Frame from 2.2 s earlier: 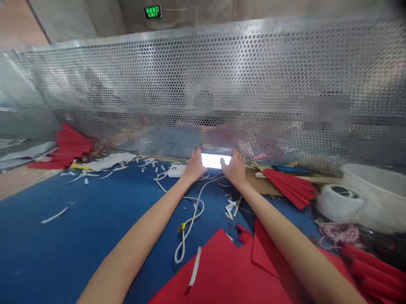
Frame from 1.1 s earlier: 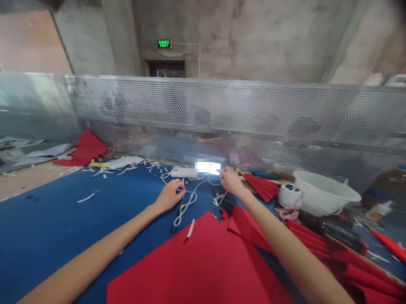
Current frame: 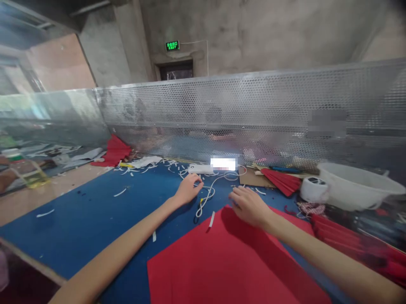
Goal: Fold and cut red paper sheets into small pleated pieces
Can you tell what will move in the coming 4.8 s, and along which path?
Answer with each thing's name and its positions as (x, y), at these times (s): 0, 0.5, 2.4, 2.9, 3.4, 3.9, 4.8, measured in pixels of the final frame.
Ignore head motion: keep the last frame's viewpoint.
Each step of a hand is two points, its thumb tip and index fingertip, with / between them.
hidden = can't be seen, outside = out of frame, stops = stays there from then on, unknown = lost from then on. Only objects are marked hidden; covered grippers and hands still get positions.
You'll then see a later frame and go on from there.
stack of flat red paper sheets: (225, 262) (214, 261) (151, 239) stops
creased red paper sheet: (289, 223) (288, 230) outside (294, 257) (271, 267) (276, 258) (270, 263)
left hand: (202, 184)/(202, 186) outside (306, 211)/(292, 201) (260, 217)/(262, 223) (259, 239)/(255, 238) (256, 245)/(250, 217) (226, 252)/(220, 250)
right hand: (232, 200)/(230, 203) (274, 235)/(272, 225) outside (307, 215)/(295, 222) (273, 241)/(259, 233) (275, 234)/(266, 238) (290, 226)/(279, 220)

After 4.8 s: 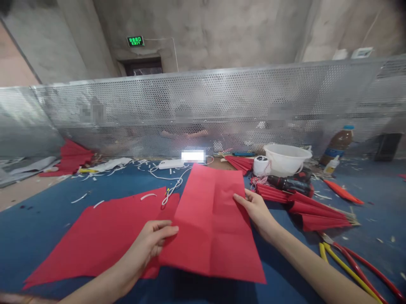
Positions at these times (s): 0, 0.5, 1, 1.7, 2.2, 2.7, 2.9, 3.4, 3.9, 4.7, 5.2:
creased red paper sheet: (214, 221) (223, 243) (225, 247) (229, 243) (229, 244) (221, 243) (217, 246) (218, 255) (217, 261) stops
left hand: (182, 223)/(180, 226) (197, 205)/(189, 184) outside (225, 228)/(224, 210) (216, 201)/(210, 189) (205, 199)/(204, 191) (207, 203)/(207, 205) (214, 215)/(214, 219) (216, 221)/(217, 226) stops
right hand: (233, 193)/(230, 192) (231, 210)/(229, 201) (344, 262)/(339, 250) (228, 205)/(226, 199) (229, 207)/(238, 190) (221, 218)/(220, 204) (224, 211)/(225, 206) (221, 214)/(224, 222) (219, 222)/(223, 228) stops

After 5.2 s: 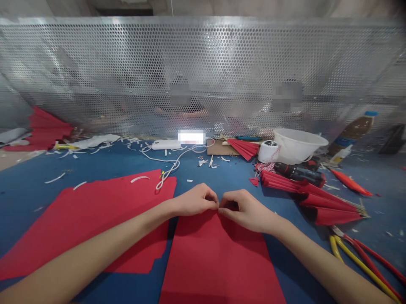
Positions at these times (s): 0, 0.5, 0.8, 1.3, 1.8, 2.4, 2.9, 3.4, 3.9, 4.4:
creased red paper sheet: (219, 253) (218, 242) (223, 211) (225, 163) (229, 162) (230, 164) (227, 171) (226, 176) (232, 242) (224, 227)
left hand: (216, 208)/(216, 214) (214, 190)/(213, 195) (194, 159)/(194, 162) (184, 156)/(183, 158) (190, 162)/(189, 160) (190, 158)/(188, 153) (186, 156)/(186, 153) (185, 149)/(185, 156) (226, 196)/(221, 201) (203, 169)/(198, 176)
right hand: (223, 210)/(225, 216) (230, 189)/(231, 177) (246, 191)/(247, 195) (256, 172)/(248, 171) (267, 158)/(276, 143) (274, 157)/(267, 154) (271, 161)/(270, 161) (272, 163)/(267, 167) (228, 206)/(238, 218) (228, 205)/(245, 215)

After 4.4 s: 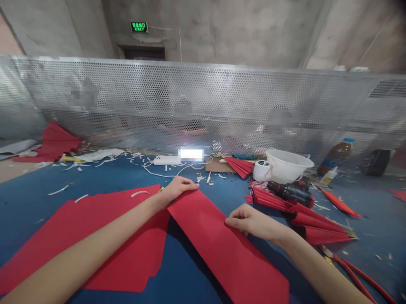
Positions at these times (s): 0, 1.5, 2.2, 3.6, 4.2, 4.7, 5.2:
creased red paper sheet: (219, 245) (212, 256) (202, 227) (212, 195) (225, 191) (250, 218) (230, 216)
left hand: (201, 185)/(196, 192) (211, 202)/(206, 210) (183, 173)/(182, 178) (192, 186)/(193, 186) (211, 180)/(214, 176) (252, 271)/(244, 206) (203, 196)/(211, 196)
right hand: (224, 221)/(239, 233) (214, 224)/(231, 234) (229, 228)/(239, 238) (217, 214)/(215, 197) (219, 206)/(217, 202) (248, 222)/(241, 216) (250, 188)/(252, 181)

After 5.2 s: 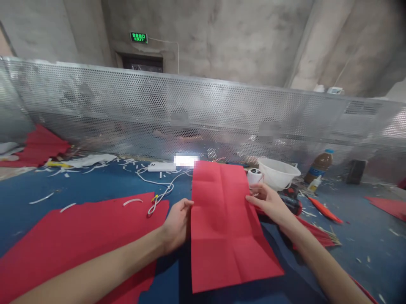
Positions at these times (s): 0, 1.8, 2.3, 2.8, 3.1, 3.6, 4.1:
creased red paper sheet: (225, 224) (245, 239) (227, 244) (224, 246) (216, 253) (205, 248) (204, 256)
left hand: (198, 204)/(207, 204) (222, 249)/(233, 232) (211, 220)/(213, 204) (214, 238)/(215, 219) (210, 238)/(220, 222) (194, 196)/(199, 194) (210, 203)/(216, 202)

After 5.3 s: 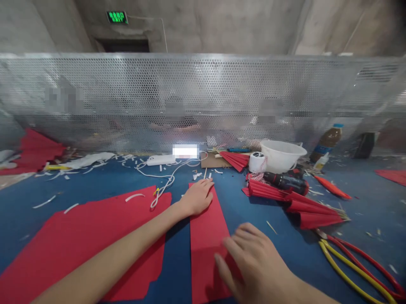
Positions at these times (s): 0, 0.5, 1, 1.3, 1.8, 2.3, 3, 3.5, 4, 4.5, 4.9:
creased red paper sheet: (209, 236) (211, 214) (224, 243) (226, 246) (233, 239) (238, 239) (226, 197) (225, 207) (220, 237) (216, 255) (220, 262)
left hand: (212, 193)/(217, 184) (199, 184)/(200, 176) (209, 183)/(200, 191) (219, 188)/(199, 194) (217, 185)/(210, 191) (219, 183)/(203, 198) unknown
right hand: (219, 258)/(226, 266) (195, 255)/(198, 233) (205, 220)/(213, 192) (206, 217)/(215, 189) (216, 220)/(214, 222) (208, 217)/(217, 187) (231, 189)/(229, 189) (224, 203)/(224, 196) (232, 193)/(229, 190) (222, 213)/(222, 216) (224, 225)/(226, 229)

